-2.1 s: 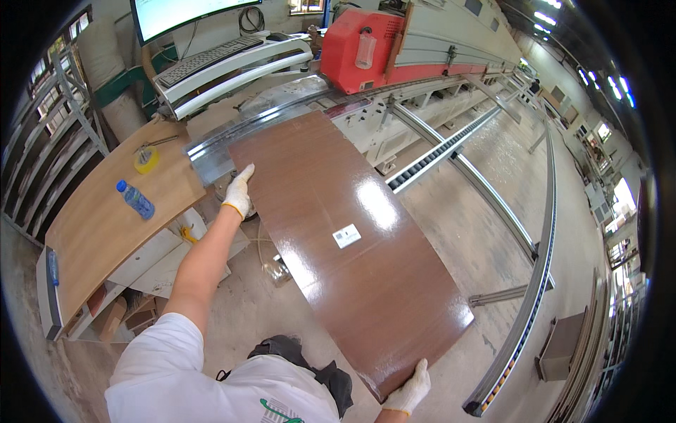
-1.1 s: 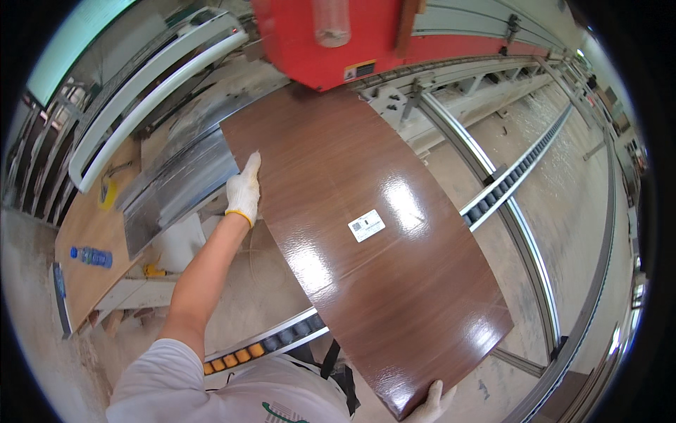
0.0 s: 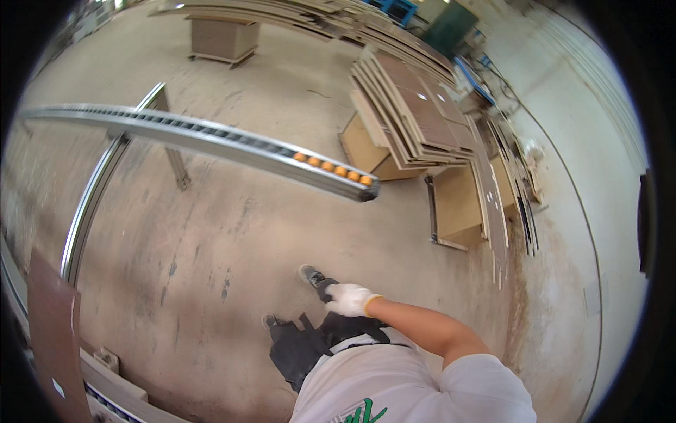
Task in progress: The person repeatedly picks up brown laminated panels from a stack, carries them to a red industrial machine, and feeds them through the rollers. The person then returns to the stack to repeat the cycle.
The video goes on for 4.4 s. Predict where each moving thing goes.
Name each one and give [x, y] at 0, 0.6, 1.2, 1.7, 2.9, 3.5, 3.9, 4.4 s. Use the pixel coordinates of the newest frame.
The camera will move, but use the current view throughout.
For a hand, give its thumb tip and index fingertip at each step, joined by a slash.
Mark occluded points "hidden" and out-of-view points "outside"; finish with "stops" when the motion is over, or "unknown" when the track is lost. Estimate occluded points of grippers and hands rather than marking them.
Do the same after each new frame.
large brown laminated panel: [414, 104] [414, 104] [411, 101] [413, 110] [382, 137] [287, 385] outside outside
left hand: [76, 403]/[83, 407] [390, 157]/[389, 178] [428, 172]/[423, 182] [434, 173]/[424, 170] [487, 290]/[450, 253] outside outside outside
right hand: [329, 307]/[332, 298] [446, 207]/[445, 212] [453, 133]/[452, 145] [451, 162]/[447, 173] [432, 108]/[426, 109] [353, 218]/[347, 217] [291, 312]/[274, 301] [215, 298]/[202, 275]

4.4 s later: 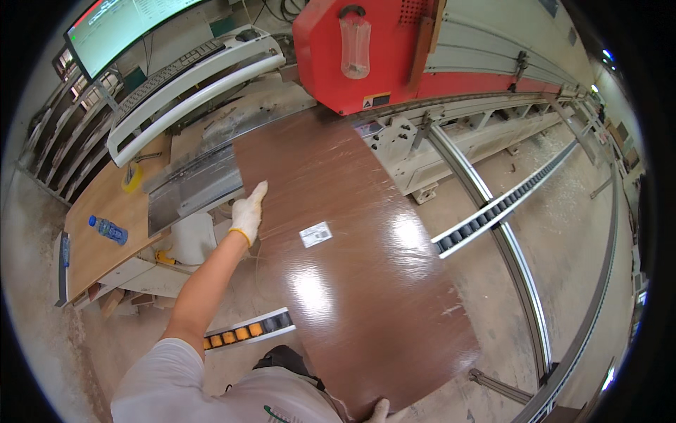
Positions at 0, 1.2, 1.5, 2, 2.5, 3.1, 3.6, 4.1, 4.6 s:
large brown laminated panel: [349, 254] [460, 191] [533, 256] hidden hidden hidden hidden hidden hidden
left hand: [266, 181]/[264, 199] [392, 121]/[382, 133] [479, 348]/[469, 341] outside outside outside outside outside outside
right hand: [383, 399]/[403, 389] [490, 347]/[512, 347] [407, 416]/[411, 414] outside unknown

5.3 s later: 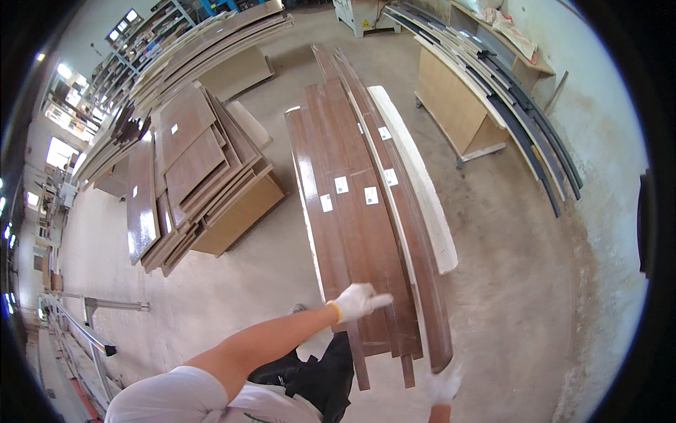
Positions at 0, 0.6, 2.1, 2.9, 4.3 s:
bunch of long narrow brown strips: [394, 185] [348, 198] [134, 399] outside [88, 350]
left hand: [388, 299]/[367, 308] [383, 291]/[386, 286] outside outside [133, 325]/[141, 331]
right hand: [427, 373]/[456, 358] outside/[407, 421] outside outside [146, 335]/[154, 327]

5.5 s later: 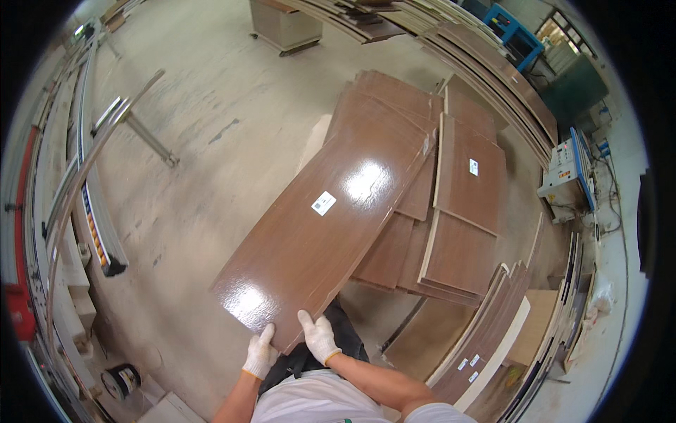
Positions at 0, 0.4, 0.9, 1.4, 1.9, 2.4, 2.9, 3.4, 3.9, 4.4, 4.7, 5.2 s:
bunch of long narrow brown strips: [68, 199] [68, 199] [68, 199] [68, 199] [68, 199] [62, 300] [59, 300] stops
large brown laminated panel: [322, 217] [265, 292] [145, 326] [72, 357] [65, 349] [64, 352] [61, 349] stops
left hand: [268, 327]/[271, 323] [207, 377]/[219, 378] [127, 404]/[125, 395] [80, 387]/[81, 382] [77, 372]/[85, 370] [81, 369]/[85, 368] [73, 365]/[76, 363] stops
right hand: [301, 312]/[307, 323] [369, 194]/[382, 189] [335, 188]/[353, 190] [98, 286]/[116, 281] [69, 296]/[73, 282] [54, 320]/[57, 312] stops

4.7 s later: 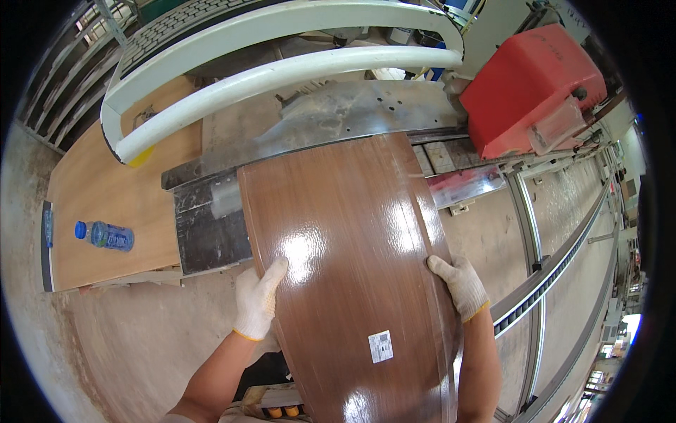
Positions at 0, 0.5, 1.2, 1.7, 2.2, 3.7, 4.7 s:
bunch of long narrow brown strips: [436, 252] [441, 258] [463, 255] [496, 241] [525, 230] [609, 239] [609, 239]
large brown laminated panel: [343, 277] [348, 275] [386, 264] [442, 245] [489, 239] [562, 237] hidden
left hand: [281, 262]/[286, 259] [281, 264]/[286, 256] [317, 261]/[316, 252] [386, 238]/[378, 234] [439, 203]/[426, 204] [534, 161]/[516, 177] outside
right hand: [430, 261]/[428, 263] [427, 271]/[433, 255] [452, 269]/[455, 247] [492, 248]/[486, 233] [517, 217]/[513, 216] [575, 261]/[581, 250] outside

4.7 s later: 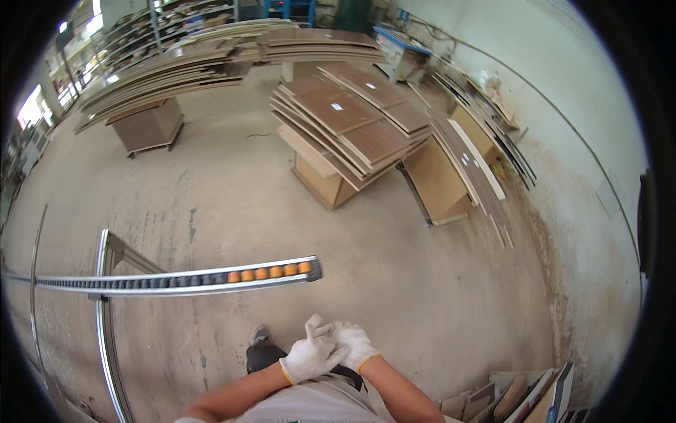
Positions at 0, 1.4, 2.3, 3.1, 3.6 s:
small square brown panel: [332, 105] [348, 103] [297, 201] hidden hidden
left hand: [346, 348]/[332, 338] [328, 159]/[331, 175] [269, 210]/[282, 223] outside outside
right hand: [324, 342]/[327, 332] [388, 142]/[385, 135] [287, 151]/[283, 166] outside outside

